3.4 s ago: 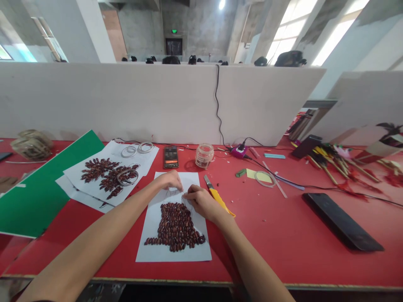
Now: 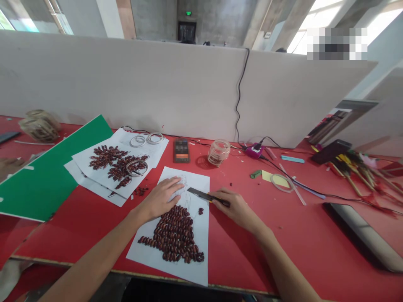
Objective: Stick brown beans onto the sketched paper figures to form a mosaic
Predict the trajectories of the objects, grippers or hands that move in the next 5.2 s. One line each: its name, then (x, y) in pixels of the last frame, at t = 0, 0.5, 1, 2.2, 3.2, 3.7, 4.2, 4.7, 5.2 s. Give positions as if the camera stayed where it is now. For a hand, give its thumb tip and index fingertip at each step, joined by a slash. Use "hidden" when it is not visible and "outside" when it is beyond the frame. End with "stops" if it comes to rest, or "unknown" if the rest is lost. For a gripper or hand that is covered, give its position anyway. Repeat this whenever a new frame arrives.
left hand: (180, 195)/(185, 186) (178, 196)/(187, 193) stops
right hand: (215, 198)/(207, 195) (216, 199)/(208, 197) (215, 199)/(208, 194) (215, 206)/(203, 203) (220, 204)/(210, 200) (213, 202)/(204, 197) stops

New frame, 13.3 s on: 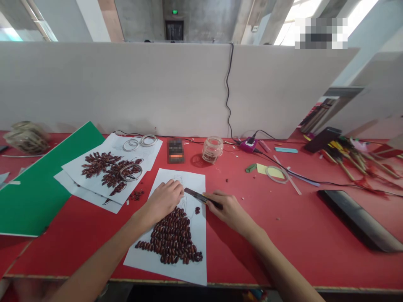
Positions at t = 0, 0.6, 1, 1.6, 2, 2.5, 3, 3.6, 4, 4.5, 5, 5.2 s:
right hand: (209, 200)/(200, 197) (210, 199)/(201, 196) (210, 201)/(204, 199) (215, 198)/(208, 195) (209, 195)/(201, 190) (210, 195)/(201, 192) (211, 195)/(203, 191) (212, 195)/(203, 192) (212, 192)/(202, 191) (212, 193)/(204, 194) (212, 190)/(205, 190) (210, 190)/(203, 189)

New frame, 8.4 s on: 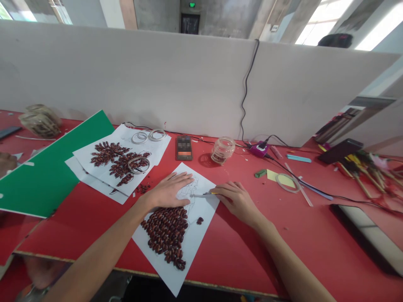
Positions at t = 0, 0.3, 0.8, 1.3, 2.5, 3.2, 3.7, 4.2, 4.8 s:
yellow and black utility knife: (212, 194) (212, 194) (212, 194) (212, 194) (212, 192) (214, 186) (213, 195) (219, 192) (215, 202)
left hand: (189, 201)/(195, 180) (189, 202)/(195, 180) (189, 201)/(195, 180) (189, 201)/(195, 180) (189, 201)/(195, 180) (189, 201)/(195, 180) (189, 199)/(193, 179) (194, 215)/(207, 188) (189, 201)/(202, 184)
right hand: (218, 192)/(211, 191) (218, 193)/(211, 192) (218, 193)/(212, 192) (218, 193)/(211, 192) (217, 191)/(211, 191) (223, 188)/(216, 184) (218, 196)/(214, 191) (222, 194)/(218, 188) (222, 202)/(213, 199)

